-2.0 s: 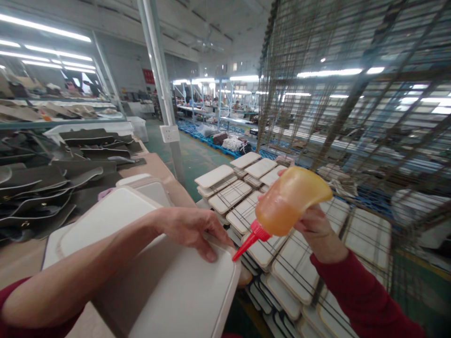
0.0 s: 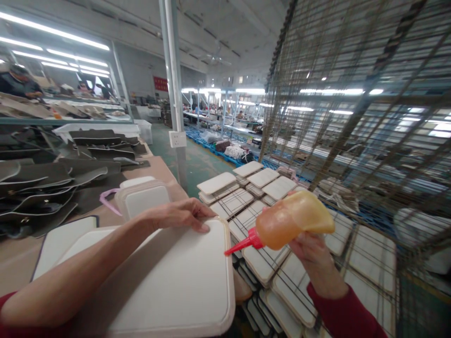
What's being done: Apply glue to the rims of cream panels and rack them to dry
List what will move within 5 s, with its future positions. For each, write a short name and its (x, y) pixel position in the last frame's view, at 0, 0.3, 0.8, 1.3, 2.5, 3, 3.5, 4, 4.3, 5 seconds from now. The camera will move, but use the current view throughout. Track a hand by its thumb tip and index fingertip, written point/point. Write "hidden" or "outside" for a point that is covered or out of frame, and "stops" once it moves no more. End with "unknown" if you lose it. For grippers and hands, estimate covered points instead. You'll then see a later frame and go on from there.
glue squeeze bottle with red nozzle: (286, 221) (285, 223) (285, 229) (284, 228) (283, 210) (279, 211) (278, 217) (280, 223) (278, 225) (273, 232)
cream rounded rectangular panel: (154, 282) (151, 279) (153, 270) (156, 265) (182, 255) (181, 256) (182, 255) (186, 249) (187, 246) (190, 237)
left hand: (212, 234)/(217, 236) (210, 231)/(215, 234) (207, 224)/(214, 227) (199, 214)/(208, 216) (199, 202)/(204, 199) (198, 199)/(203, 198) (203, 193)/(206, 193) (205, 185)/(209, 185) (205, 182)/(207, 182) (198, 177)/(203, 176)
right hand: (294, 231)/(295, 197) (291, 232)/(285, 197) (292, 237)/(281, 197) (290, 236)/(285, 198) (284, 214)/(296, 200) (280, 216)/(290, 201) (281, 223)/(291, 201) (282, 230)/(291, 205) (280, 234)/(290, 206) (276, 241)/(284, 218)

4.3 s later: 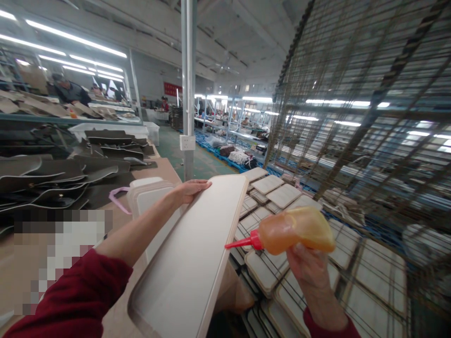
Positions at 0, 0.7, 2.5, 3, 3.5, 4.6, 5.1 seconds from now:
glue squeeze bottle with red nozzle: (289, 231) (284, 237) (278, 244) (281, 243) (302, 221) (272, 228) (283, 230)
cream rounded rectangular panel: (195, 247) (198, 239) (191, 224) (196, 225) (202, 225) (199, 229) (206, 218)
left hand: (214, 186)/(217, 186) (208, 180)/(212, 179) (190, 174)/(192, 175) unknown
right hand: (291, 239)/(300, 213) (288, 246)/(295, 224) (281, 252)/(291, 222) (279, 249)/(290, 240) (309, 221)/(308, 212) (276, 235)/(281, 211) (292, 231)/(285, 225)

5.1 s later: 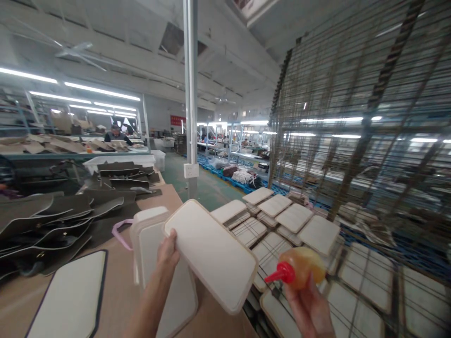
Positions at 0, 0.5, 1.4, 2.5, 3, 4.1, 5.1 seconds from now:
glue squeeze bottle with red nozzle: (300, 269) (262, 298) (255, 285) (343, 254) (333, 253) (336, 274) (333, 284)
cream rounded rectangular panel: (211, 253) (210, 255) (209, 267) (197, 282) (193, 300) (184, 303) (180, 294)
left hand: (175, 231)/(177, 225) (173, 268)/(173, 256) (188, 293)/(190, 276) (218, 259)/(236, 245) (214, 270)/(235, 254) (212, 269)/(233, 262) (210, 262)/(230, 254)
right hand: (311, 270)/(301, 261) (272, 299)/(264, 292) (263, 288)/(258, 283) (350, 261)/(350, 243) (341, 265)/(339, 238) (348, 291)/(339, 246) (350, 303)/(327, 251)

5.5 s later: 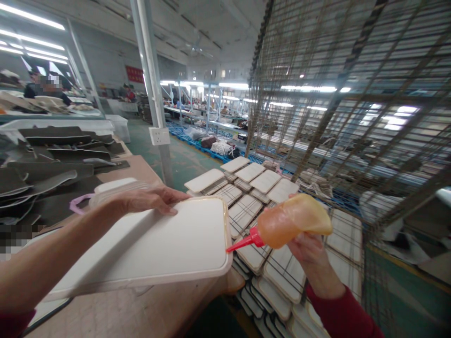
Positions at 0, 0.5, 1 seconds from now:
cream rounded rectangular panel: (149, 246) (151, 246) (165, 244)
right hand: (294, 231)/(286, 202) (293, 232)/(290, 205) (291, 228)/(303, 212)

